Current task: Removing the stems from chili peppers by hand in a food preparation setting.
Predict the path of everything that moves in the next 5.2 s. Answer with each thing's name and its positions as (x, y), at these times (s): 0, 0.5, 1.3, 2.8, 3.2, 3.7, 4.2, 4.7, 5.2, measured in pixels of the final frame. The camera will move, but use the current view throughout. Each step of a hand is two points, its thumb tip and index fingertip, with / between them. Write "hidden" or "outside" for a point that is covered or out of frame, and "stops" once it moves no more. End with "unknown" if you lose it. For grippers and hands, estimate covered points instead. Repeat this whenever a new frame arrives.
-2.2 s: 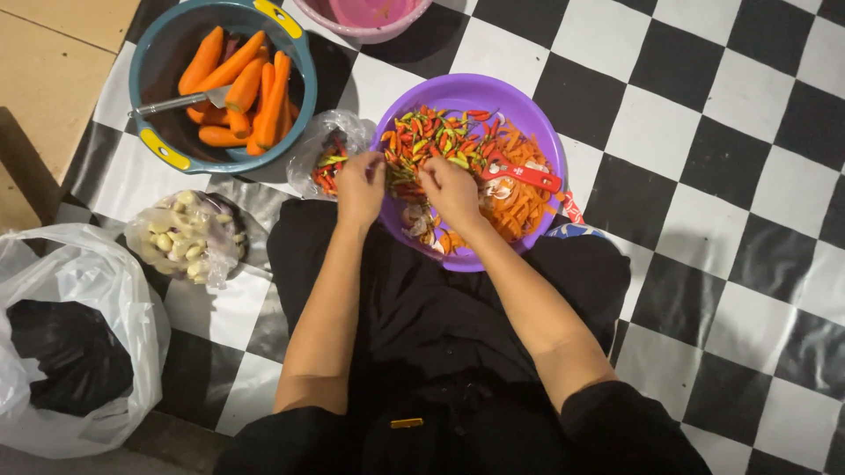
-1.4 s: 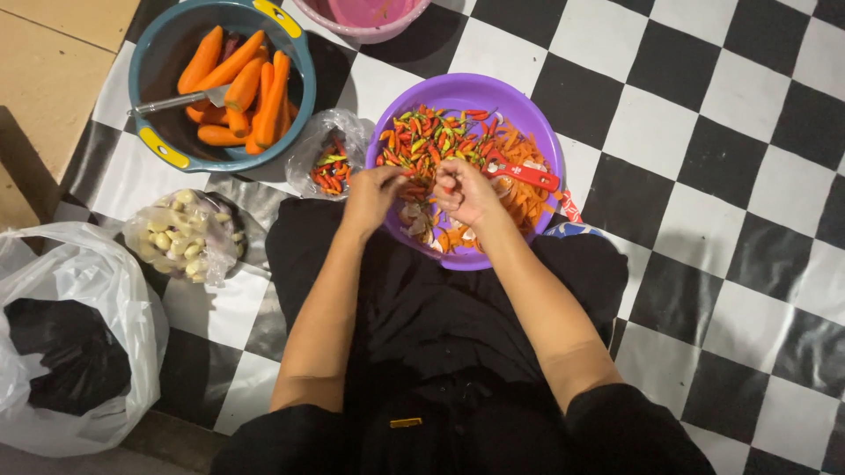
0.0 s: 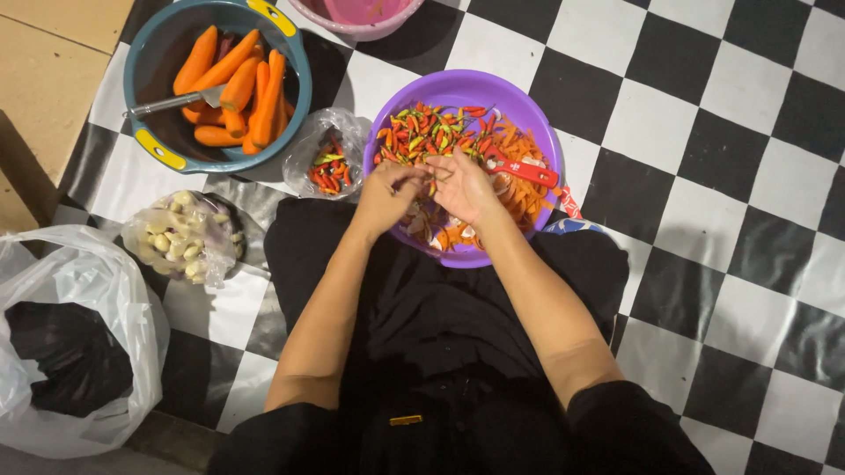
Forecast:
handful of chili peppers: hidden hidden hidden (455, 186) (466, 200) (450, 195) (462, 196) (448, 191) (450, 181)
left hand: (417, 184)/(422, 175) (418, 190)/(417, 178) (329, 159)/(323, 156) (423, 185)/(428, 184) (350, 173)/(341, 165) (423, 178)/(424, 166) (386, 166)/(386, 155) (398, 168)/(396, 165) (430, 194)/(422, 184)
right hand: (457, 145)/(428, 158) (424, 171)/(425, 176) (395, 194)/(384, 167) (438, 183)/(438, 180) (458, 174)/(452, 179) (441, 177)/(439, 173) (450, 170)/(448, 169) (449, 174)/(445, 163) (433, 175)/(438, 172)

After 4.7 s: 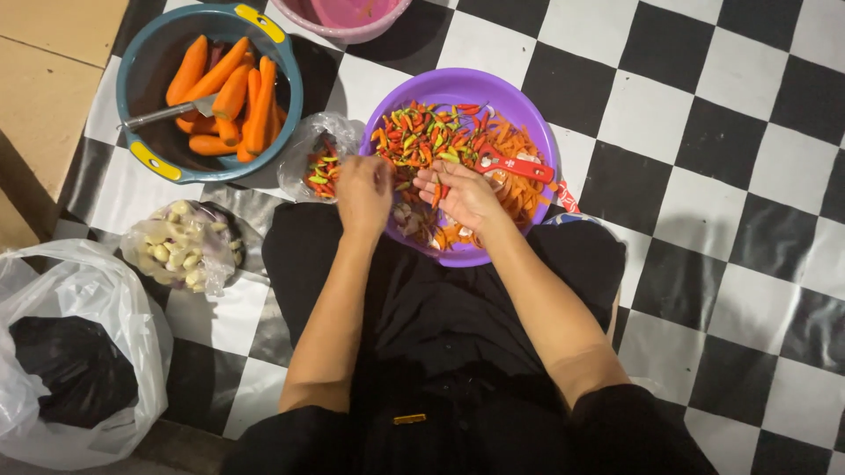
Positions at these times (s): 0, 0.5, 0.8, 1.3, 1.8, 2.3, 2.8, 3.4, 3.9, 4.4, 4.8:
handful of chili peppers: (438, 191) (440, 181) (439, 184) (439, 189) (423, 179) (423, 170) (424, 161) (407, 177) hidden hidden hidden
handful of chili peppers: hidden hidden hidden hidden hidden hidden hidden hidden hidden (435, 156) (468, 186)
left hand: (387, 170)/(384, 167) (420, 195)/(412, 185) (418, 199)/(413, 192) (439, 201)/(430, 188) (421, 192)/(418, 179) (310, 171)/(309, 169) (414, 179)/(407, 152) (396, 168)/(400, 165) (324, 161)/(324, 156) (345, 162)/(342, 156) (441, 181)/(442, 165)
right hand: (439, 174)/(434, 164) (423, 176)/(428, 173) (425, 179)/(426, 184) (443, 161)/(431, 161) (429, 172)/(428, 173) (447, 183)/(446, 171) (431, 171)/(427, 160) (417, 176)/(413, 183) (446, 165)/(441, 134) (441, 154)/(437, 152) (473, 169)/(473, 166)

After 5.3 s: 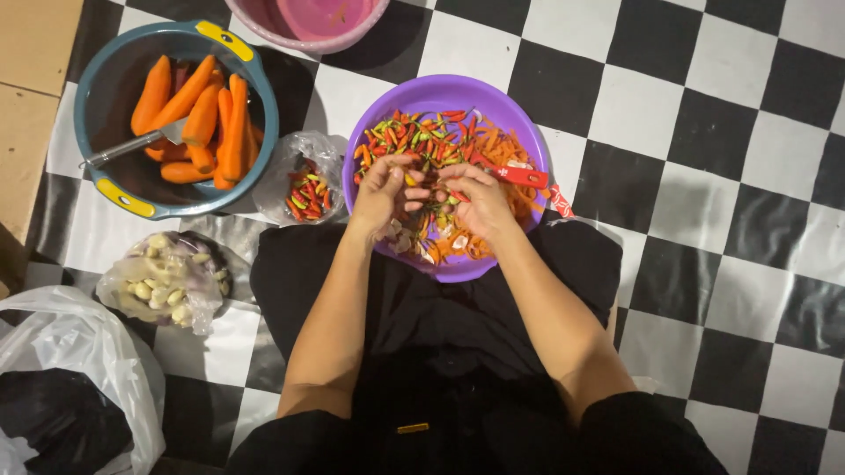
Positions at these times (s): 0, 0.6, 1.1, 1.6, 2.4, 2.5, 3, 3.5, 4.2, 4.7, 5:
handful of chili peppers: (457, 197) (454, 201) (446, 207) (452, 190) (450, 192) (449, 191) (457, 192) (449, 191) (425, 185) hidden hidden
left hand: (398, 167)/(406, 158) (433, 194)/(434, 187) (437, 195)/(435, 187) (429, 189)/(431, 173) (413, 175)/(421, 178) (419, 175)/(427, 187) (411, 172)/(421, 173) (429, 195)/(432, 190) (313, 197)/(308, 191) (407, 198)/(408, 191) (369, 181)/(368, 168)
right hand: (447, 182)/(445, 173) (438, 181)/(438, 181) (443, 174)/(429, 172) (431, 185)/(435, 178) (453, 173)/(434, 163) (449, 179)/(436, 160) (456, 168)/(452, 158) (427, 188)/(430, 177) (432, 190)/(422, 170) (422, 195)/(420, 203) (432, 192)/(433, 186)

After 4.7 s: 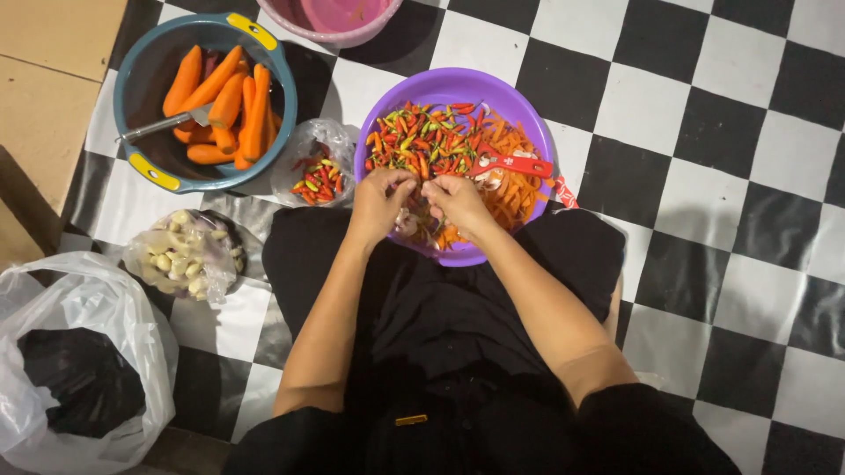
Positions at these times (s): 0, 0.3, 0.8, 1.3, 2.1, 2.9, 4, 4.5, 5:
left hand: (413, 185)/(415, 178) (376, 167)/(376, 154) (390, 182)/(395, 176) (410, 199)/(410, 199) (417, 181)/(421, 175) (306, 155)/(304, 149) (427, 164)/(437, 159) (439, 198)/(444, 174) (430, 166)/(436, 152)
right hand: (428, 184)/(425, 192) (438, 183)/(439, 177) (415, 222)/(426, 220) (426, 190)/(435, 190) (421, 182)/(443, 149) (434, 193)/(431, 180) (455, 165)/(444, 153) (447, 168)/(443, 153) (444, 174)/(446, 169)

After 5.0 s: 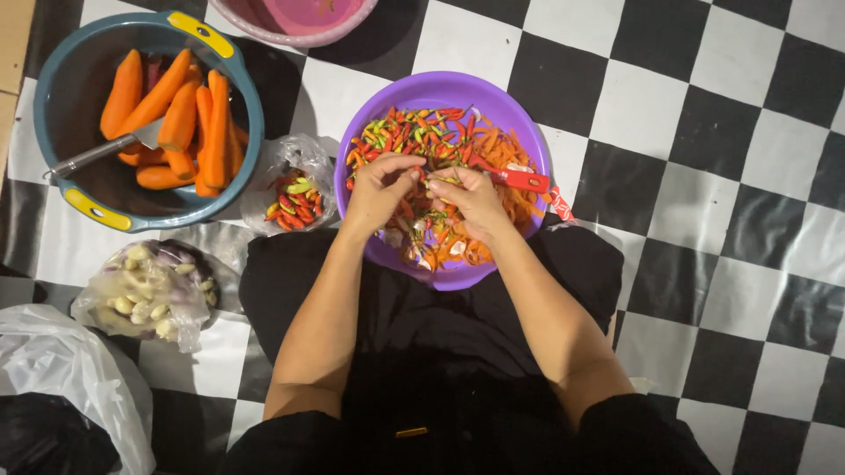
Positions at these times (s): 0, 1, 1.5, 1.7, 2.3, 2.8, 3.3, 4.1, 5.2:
handful of chili peppers: (445, 193) (449, 190) (451, 188) (449, 179) (451, 199) (440, 206) (457, 206) (437, 210) (438, 211)
left hand: (417, 177)/(423, 162) (425, 176)/(425, 166) (409, 169)/(416, 176) (430, 189)/(425, 189) (387, 168)/(394, 172) (422, 183)/(418, 183) (421, 193)/(412, 189) (412, 183)/(409, 175) (415, 186)/(408, 181)
right hand: (432, 182)/(433, 175) (446, 168)/(438, 157) (443, 170)/(440, 167) (432, 178)/(435, 175) (457, 148)/(436, 177) (451, 152)/(414, 165) (433, 175)/(431, 179) (414, 186)/(413, 182) (416, 177)/(421, 190)

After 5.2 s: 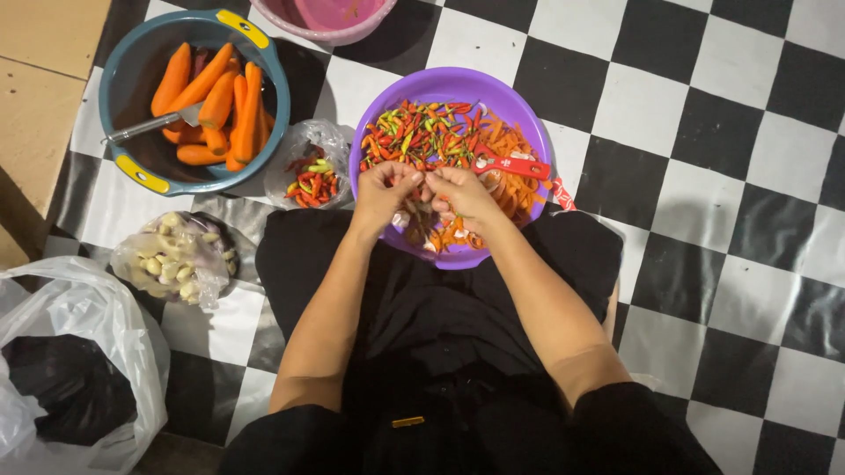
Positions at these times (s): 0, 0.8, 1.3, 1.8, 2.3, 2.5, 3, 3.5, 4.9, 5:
handful of chili peppers: (446, 205) (442, 200) (446, 207) (459, 194) (471, 182) (468, 186) (450, 197) (447, 197) (442, 202) (437, 193)
left hand: (425, 179)/(419, 175) (436, 194)/(433, 186) (436, 195)/(435, 190) (418, 170)/(417, 175) (307, 155)/(302, 155) (309, 168)/(313, 174) (439, 185)/(443, 170) (432, 187)/(432, 164) (442, 202)/(450, 189) (435, 200)/(437, 190)
right hand: (427, 171)/(431, 184) (456, 148)/(438, 146) (454, 145)/(422, 163) (418, 188)/(421, 199) (466, 140)/(463, 153) (456, 156)/(450, 158) (460, 147)/(434, 180) (435, 159)/(434, 165) (470, 146)/(423, 163) (467, 141)/(425, 160)

